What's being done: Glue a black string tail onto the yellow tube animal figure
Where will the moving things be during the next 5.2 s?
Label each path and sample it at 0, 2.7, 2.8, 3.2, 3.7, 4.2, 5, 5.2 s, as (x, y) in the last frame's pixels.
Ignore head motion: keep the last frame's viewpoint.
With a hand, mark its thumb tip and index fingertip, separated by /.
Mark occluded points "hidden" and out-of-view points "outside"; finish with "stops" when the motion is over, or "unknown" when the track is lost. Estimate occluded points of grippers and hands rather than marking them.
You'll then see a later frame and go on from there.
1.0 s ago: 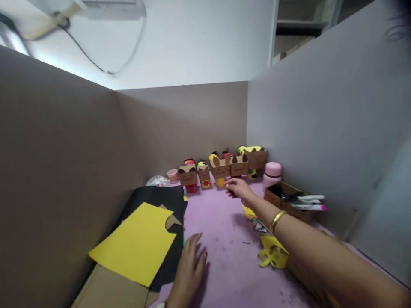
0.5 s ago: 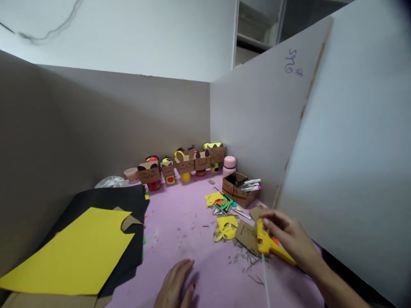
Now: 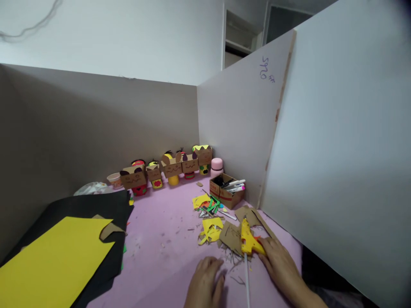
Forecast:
yellow paper sheet: (55, 259) (27, 289) (25, 290) (25, 279) (16, 291) (5, 303) hidden hidden
small brown cardboard strip: (109, 228) (109, 228) (109, 228) (109, 228) (94, 240) outside outside outside
left hand: (221, 278)/(225, 265) outside outside unknown
right hand: (260, 251)/(255, 244) (84, 276)/(95, 258) (85, 269)/(91, 257) (76, 255)/(77, 256) (112, 245)/(111, 248) (58, 298)/outside (74, 266)/(82, 262) (91, 249)/(93, 249)

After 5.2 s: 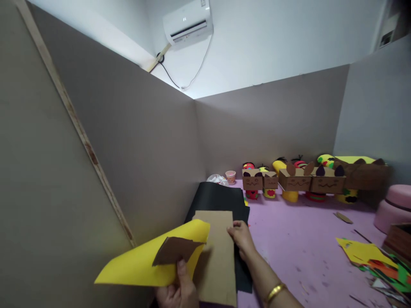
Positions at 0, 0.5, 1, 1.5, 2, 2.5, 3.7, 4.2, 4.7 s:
yellow paper sheet: (153, 255) (214, 191) (214, 216) (214, 215) (216, 215) (215, 214) stops
small brown cardboard strip: (176, 251) (199, 179) (202, 218) (203, 217) (206, 214) (208, 210) stops
large brown cardboard sheet: (215, 257) (293, 294) (291, 286) (297, 294) (299, 294) (301, 284) (372, 293) outside (371, 278)
left hand: (178, 257)/(169, 259) (200, 187)/(196, 178) (200, 209)/(197, 204) (222, 245)/(212, 239) (212, 244)/(211, 234) (214, 233)/(214, 222) (289, 286)/(276, 265) (277, 282)/(274, 268) (243, 250)/(262, 252)
right hand: (229, 221)/(229, 222) (296, 250)/(291, 246) (293, 253)/(287, 248) (294, 252)/(286, 246) (294, 252)/(286, 246) (293, 251)/(286, 246) (334, 294)/(314, 266) (342, 278)/(323, 267) (351, 270)/(336, 258)

